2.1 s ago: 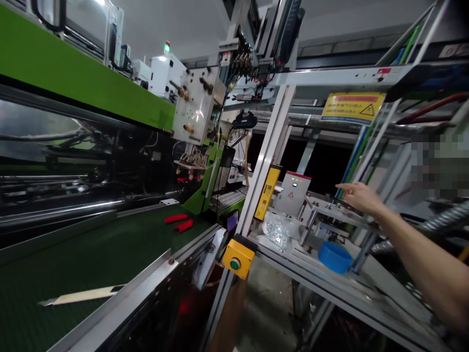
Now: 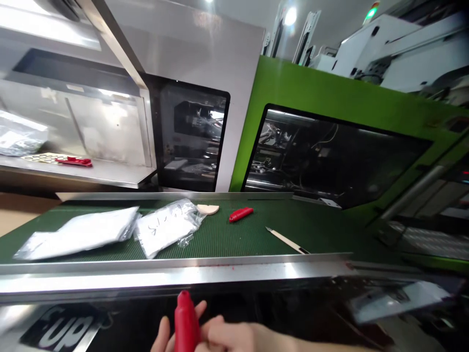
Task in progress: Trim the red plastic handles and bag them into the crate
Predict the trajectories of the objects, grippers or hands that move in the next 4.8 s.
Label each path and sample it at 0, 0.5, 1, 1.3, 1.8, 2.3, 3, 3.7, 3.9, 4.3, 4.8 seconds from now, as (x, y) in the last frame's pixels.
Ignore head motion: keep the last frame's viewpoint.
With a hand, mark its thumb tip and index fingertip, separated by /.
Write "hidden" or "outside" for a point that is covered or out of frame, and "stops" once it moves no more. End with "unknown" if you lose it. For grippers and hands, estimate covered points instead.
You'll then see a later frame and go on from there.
red plastic handle: (186, 325) outside outside outside outside outside outside outside outside outside outside
slim trimming knife: (287, 241) (283, 243) outside outside outside outside outside outside outside outside outside
right hand: outside (269, 229)/(275, 235) outside outside outside outside outside outside outside outside/(263, 339) outside

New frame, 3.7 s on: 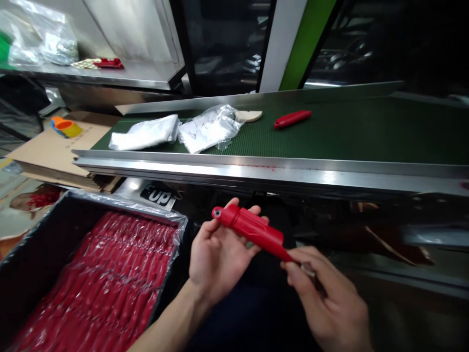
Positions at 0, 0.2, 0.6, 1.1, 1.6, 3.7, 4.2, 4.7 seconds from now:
red plastic handle: (251, 229) (272, 258) (278, 277) (264, 275) (260, 278) hidden hidden (270, 234)
slim trimming knife: (312, 276) (344, 243) (331, 227) (326, 243) (322, 243) hidden hidden (409, 256)
left hand: (221, 217)/(236, 204) (232, 220)/(257, 223) (279, 256)/(286, 231) (264, 247)/(276, 229) (259, 251)/(271, 234) unknown
right hand: (291, 267)/(282, 257) (322, 245)/(308, 242) (308, 228)/(297, 211) (323, 247)/(296, 221) (319, 251)/(296, 236) unknown

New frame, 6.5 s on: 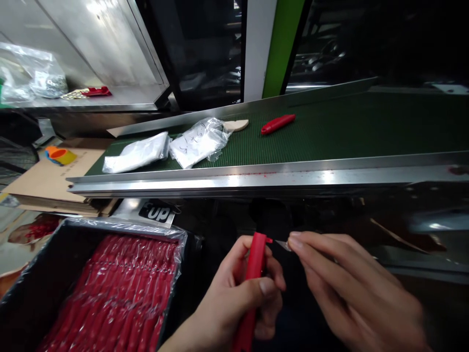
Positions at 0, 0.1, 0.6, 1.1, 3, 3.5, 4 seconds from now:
red plastic handle: (251, 290) (249, 291) (249, 295) (249, 301) (262, 142) (264, 148) (264, 148)
red plastic handle: (278, 124) (278, 124) (278, 124) (278, 124) (278, 124) (281, 113) (242, 235)
left hand: (275, 281)/(269, 257) (272, 282)/(271, 257) (267, 285)/(273, 262) (263, 283)/(270, 271) (271, 144)/(275, 130) (278, 121)/(284, 102) (254, 227)/(242, 210)
right hand: (312, 265)/(289, 250) (311, 268)/(287, 250) (305, 265)/(285, 249) (303, 273)/(285, 258) unknown

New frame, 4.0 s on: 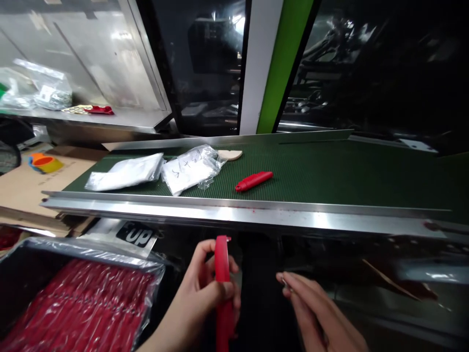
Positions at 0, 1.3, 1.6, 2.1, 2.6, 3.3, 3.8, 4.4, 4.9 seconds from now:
red plastic handle: (223, 291) outside outside outside (200, 347) outside outside outside outside
slim trimming knife: hidden (249, 340) (249, 338) outside outside (258, 351) outside outside outside
left hand: (237, 284)/(226, 257) outside/(225, 332) outside/(226, 332) (204, 336)/(218, 310) (200, 313)/(207, 291) outside outside outside outside

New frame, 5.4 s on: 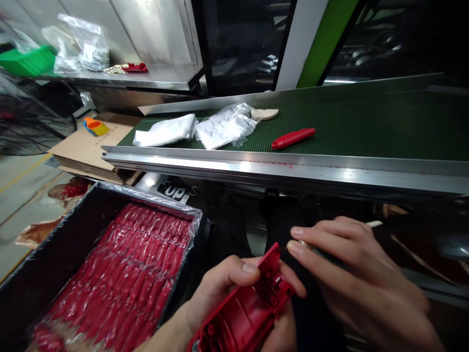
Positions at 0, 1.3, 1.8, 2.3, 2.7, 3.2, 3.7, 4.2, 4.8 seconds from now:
red plastic handle: (243, 310) (240, 229) (238, 219) (228, 207) (229, 205) (264, 196) (276, 199) (274, 202) (233, 211)
slim trimming knife: (326, 238) (296, 279) (292, 260) (360, 163) (355, 140) (360, 141) stops
left hand: (250, 262)/(301, 294) (229, 197)/(249, 190) (228, 192)/(248, 188) (219, 185)/(235, 178) (224, 185)/(226, 187) (249, 207)/(246, 195) (243, 206)/(246, 201) (240, 210)/(240, 197) (233, 226)/(230, 194)
right hand: (319, 263)/(289, 254) (279, 288)/(252, 269) (284, 263)/(259, 248) (335, 162)/(325, 139) (323, 142)/(314, 127) (290, 182)/(286, 184) (316, 197)/(308, 201) (314, 224)/(308, 210) (254, 213)/(241, 210)

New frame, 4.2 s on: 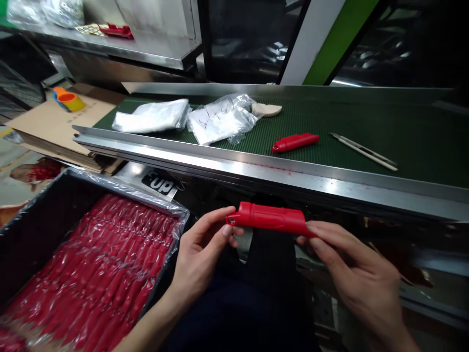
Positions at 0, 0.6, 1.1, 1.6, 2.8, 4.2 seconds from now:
red plastic handle: (271, 219) (223, 225) hidden hidden (222, 276) (275, 264)
small clear plastic bag: hidden hidden hidden (231, 123) (244, 255) (251, 234)
left hand: (231, 226)/(232, 209) (222, 239)/(221, 205) unknown
right hand: (312, 246)/(307, 231) (248, 231)/(233, 227) (219, 132)/(225, 132) (224, 121)/(233, 125) (244, 269)/(247, 271) (304, 309)/(299, 309)

